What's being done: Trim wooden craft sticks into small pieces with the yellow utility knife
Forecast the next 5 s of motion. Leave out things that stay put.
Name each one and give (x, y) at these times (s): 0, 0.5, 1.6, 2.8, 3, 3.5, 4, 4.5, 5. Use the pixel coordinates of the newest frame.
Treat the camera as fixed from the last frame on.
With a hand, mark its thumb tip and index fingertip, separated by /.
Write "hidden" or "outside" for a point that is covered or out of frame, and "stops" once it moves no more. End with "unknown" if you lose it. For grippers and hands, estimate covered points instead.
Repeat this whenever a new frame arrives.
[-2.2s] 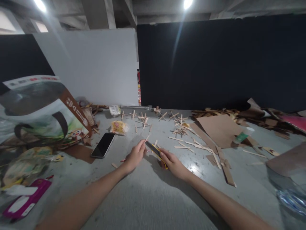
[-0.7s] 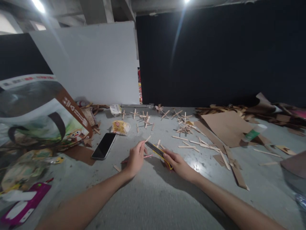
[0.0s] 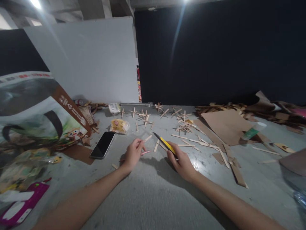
yellow utility knife: (166, 144) (163, 148) (166, 148) (163, 147) (163, 147) (163, 147) (163, 147) (161, 141) (168, 134)
wooden craft stick: (146, 140) (146, 139) (156, 157) (148, 109) (152, 96) (135, 96) (148, 116) (150, 138) (143, 131)
left hand: (145, 141)/(144, 144) (146, 140)/(146, 143) (158, 160)/(157, 164) (145, 109)/(143, 114) (150, 97)/(148, 102) (132, 94)/(129, 98) (146, 114)/(141, 118) (152, 138)/(149, 139) (143, 133)/(144, 138)
right hand: (168, 152)/(164, 144) (165, 154)/(160, 147) (161, 154)/(165, 155) (156, 143)/(155, 130) (125, 163)/(143, 141) (120, 209)/(137, 180) outside (163, 143)/(164, 138) (167, 142)/(166, 143)

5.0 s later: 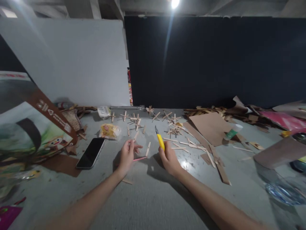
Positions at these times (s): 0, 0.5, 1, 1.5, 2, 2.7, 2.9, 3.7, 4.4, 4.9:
yellow utility knife: (160, 140) (152, 153) (151, 153) (153, 155) (153, 154) (151, 155) (150, 156) (151, 157) stops
wooden craft stick: (135, 137) (137, 139) (139, 139) (141, 141) stops
left hand: (135, 140)/(136, 144) (141, 144)/(138, 142) (143, 146)/(140, 142) (143, 146)/(142, 143) (143, 146)/(141, 147) (141, 143)/(140, 148) (141, 143)/(140, 149) stops
right hand: (159, 147)/(159, 148) (151, 153)/(148, 154) (151, 153)/(147, 151) (153, 155)/(147, 145) (151, 152)/(147, 145) (149, 157)/(145, 146) (149, 156)/(145, 147) (150, 154)/(148, 160) (150, 153)/(150, 160) (150, 154)/(151, 161)

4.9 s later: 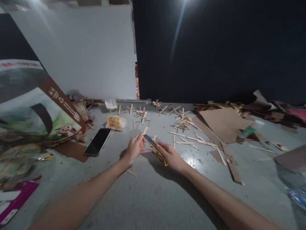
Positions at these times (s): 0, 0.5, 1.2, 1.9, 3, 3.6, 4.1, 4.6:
left hand: (144, 132)/(143, 142) (144, 133)/(144, 142) (145, 134)/(141, 144) (141, 135)/(140, 142) (145, 136)/(147, 134) (143, 136)/(146, 132) (144, 137)/(147, 130) (145, 138)/(147, 130)
right hand: (155, 144)/(155, 152) (155, 144)/(155, 151) (156, 143)/(156, 150) (156, 143)/(156, 151) (154, 145)/(152, 147) (154, 146)/(151, 147) (154, 145)/(151, 149) (154, 145)/(149, 145)

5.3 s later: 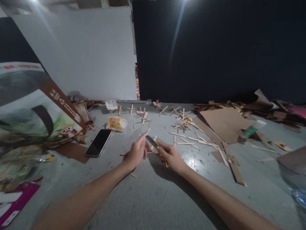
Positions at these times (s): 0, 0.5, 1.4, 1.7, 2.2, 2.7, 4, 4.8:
left hand: (146, 139)/(148, 131) (146, 140)/(146, 131) (144, 137)/(146, 134) (144, 138)/(146, 134) (143, 137)/(145, 133) (146, 138)/(142, 128) unknown
right hand: (155, 147)/(149, 147) (154, 146)/(150, 148) (154, 146)/(149, 145) (154, 146)/(149, 145) (154, 147)/(151, 146) (155, 151)/(157, 141) (159, 145)/(156, 145) (158, 145)/(157, 145)

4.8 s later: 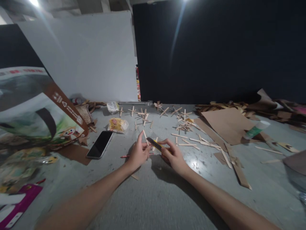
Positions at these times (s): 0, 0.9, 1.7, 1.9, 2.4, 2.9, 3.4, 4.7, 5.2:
left hand: (151, 146)/(143, 132) (151, 143)/(148, 138) (153, 143)/(148, 139) (153, 143)/(148, 139) (154, 143)/(148, 139) (151, 142)/(146, 140) (151, 142)/(145, 139) (152, 144)/(149, 139) (153, 144)/(150, 140)

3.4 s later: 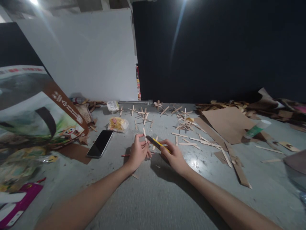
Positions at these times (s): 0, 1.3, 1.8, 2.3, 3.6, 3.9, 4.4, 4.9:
left hand: (151, 141)/(145, 138) (152, 143)/(149, 138) (153, 143)/(150, 139) (153, 143)/(149, 139) (152, 141)/(148, 138) (150, 140)/(148, 136) (146, 136)/(149, 135) (145, 137)/(144, 130)
right hand: (159, 146)/(158, 148) (162, 145)/(156, 147) (162, 145)/(157, 147) (162, 145)/(156, 146) (160, 144)/(154, 145) (156, 148)/(153, 144) (156, 149)/(152, 145) (157, 147)/(154, 138)

